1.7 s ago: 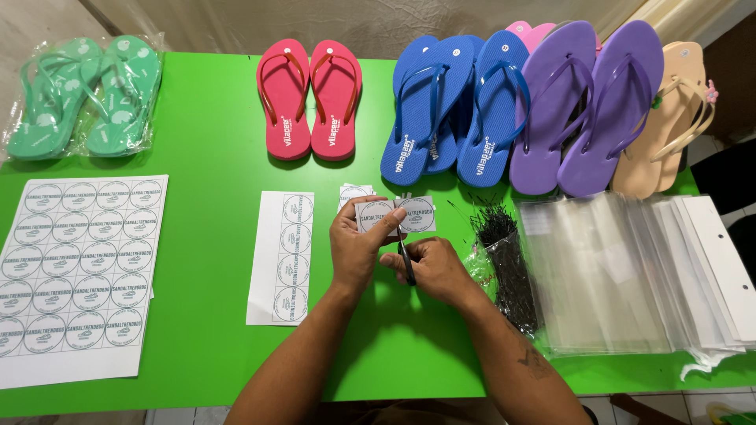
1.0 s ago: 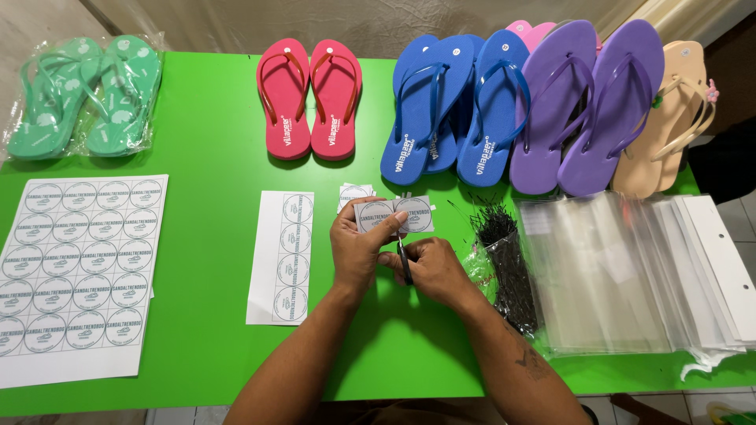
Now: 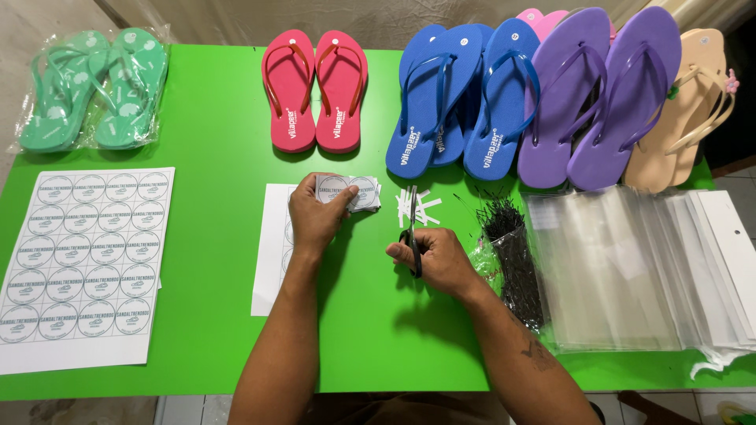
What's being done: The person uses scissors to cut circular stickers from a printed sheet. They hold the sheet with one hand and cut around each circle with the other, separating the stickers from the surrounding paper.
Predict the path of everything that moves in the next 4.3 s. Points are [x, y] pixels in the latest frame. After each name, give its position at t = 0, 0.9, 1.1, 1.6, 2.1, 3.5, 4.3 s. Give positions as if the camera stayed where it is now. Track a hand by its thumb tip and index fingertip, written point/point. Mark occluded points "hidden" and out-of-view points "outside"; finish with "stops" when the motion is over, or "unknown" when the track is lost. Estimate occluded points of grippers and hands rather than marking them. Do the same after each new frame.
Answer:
black-handled scissors: [412, 238] [423, 228] [450, 218] [447, 220] [447, 218] [412, 244] [413, 245]
square-cut logo sticker: [332, 189] [329, 183] [373, 201] [387, 223] [399, 213] [394, 196] [395, 196]
left hand: [355, 187]/[342, 184] [350, 180]/[339, 178] [390, 214]/[379, 183] [400, 245]/[399, 193] [390, 225]/[382, 178] [389, 200]/[381, 208] [389, 202]/[385, 209]
right hand: [389, 249]/[401, 259] [396, 236]/[403, 238] [420, 219]/[438, 200] [416, 218]/[442, 202] [416, 218]/[441, 204] [401, 250]/[399, 266] [402, 248]/[401, 269]

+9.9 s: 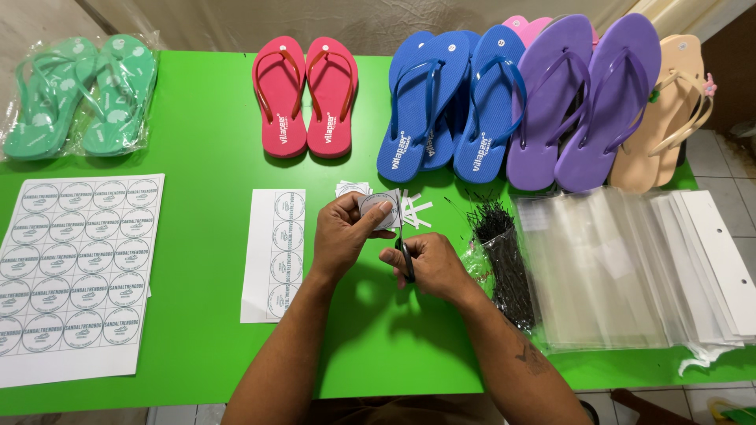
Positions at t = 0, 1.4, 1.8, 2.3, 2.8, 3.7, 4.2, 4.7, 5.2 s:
black-handled scissors: [403, 244] [406, 244] [406, 244] [404, 244] [421, 226] [453, 215] [439, 218] stops
square-cut logo sticker: [379, 210] [382, 218] [382, 219] [381, 219] [373, 207] [405, 218] [347, 189] [351, 194] [351, 194]
left hand: [383, 205]/[383, 210] [388, 208]/[387, 214] [388, 208]/[386, 214] [387, 208]/[386, 214] [375, 197]/[380, 199] [407, 224]/[397, 212] [347, 183]/[331, 179] [382, 211]/[329, 174] [376, 209]/[325, 164]
right hand: [382, 253]/[402, 275] [384, 253]/[402, 270] [383, 252]/[402, 271] [382, 252]/[402, 272] [408, 220]/[405, 253] [424, 215]/[446, 198] [410, 215]/[431, 203] stops

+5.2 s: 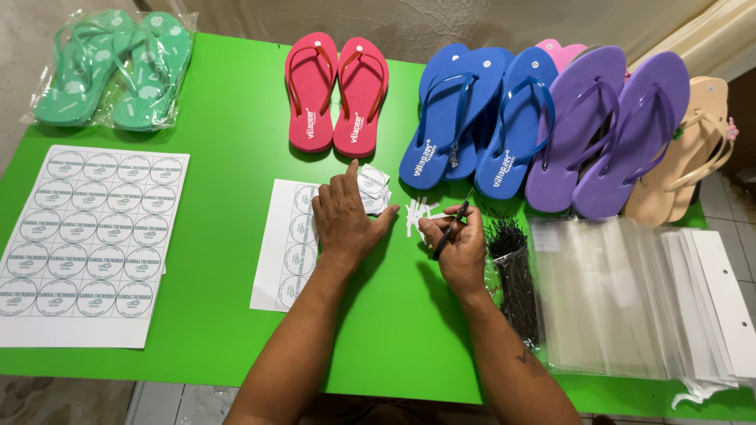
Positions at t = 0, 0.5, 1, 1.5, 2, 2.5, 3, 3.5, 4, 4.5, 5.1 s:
left hand: [396, 212]/[352, 162] [388, 223]/[356, 164] [382, 229]/[362, 165] [374, 226]/[372, 163] [404, 215]/[357, 162] [390, 207]/[358, 163] [390, 209]/[356, 164] [378, 216]/[353, 168] [370, 206]/[356, 167] [311, 228]/[262, 205] [309, 222]/[277, 207]

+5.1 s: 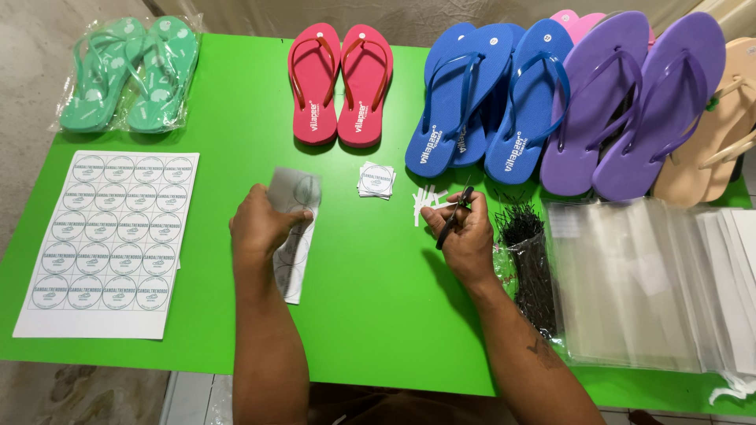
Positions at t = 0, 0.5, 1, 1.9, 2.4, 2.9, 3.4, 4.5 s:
black-handled scissors: [456, 215] [465, 219] [481, 213] [492, 218] [478, 214] [431, 239] stops
paper strip of four round stickers: [293, 233] [349, 194] [391, 186] [400, 243] [411, 175] [385, 101] [411, 113] [421, 121]
left hand: [314, 215]/[283, 202] [327, 159]/[330, 150] [337, 165]/[339, 169] [336, 199]/[381, 225] [411, 184]/[415, 181] [376, 113]/[375, 120] [402, 127]/[392, 143] [411, 135]/[402, 146]
right hand: [428, 210]/[449, 202] [442, 233]/[439, 206] [446, 208]/[470, 198] [461, 205]/[485, 186] [438, 222]/[460, 192] [414, 251]/[414, 259] [410, 261]/[420, 271] [410, 252]/[422, 269]

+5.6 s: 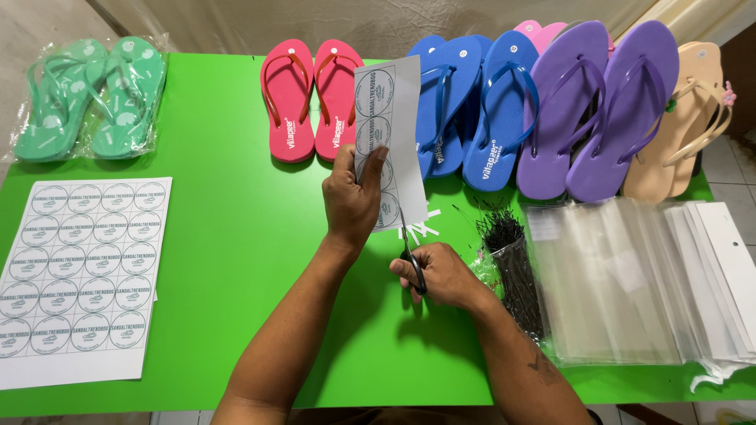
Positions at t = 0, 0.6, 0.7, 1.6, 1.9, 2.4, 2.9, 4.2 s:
paper strip of four round stickers: [391, 143] [387, 142] [387, 142] [389, 144] [396, 146] [394, 146] [393, 145] [399, 170]
left hand: [382, 151]/[375, 160] [380, 151]/[371, 164] [380, 151]/[371, 164] [382, 151]/[372, 164] [390, 156]/[377, 164] [389, 155]/[379, 160] [390, 154]/[378, 163] [402, 208]/[398, 170]

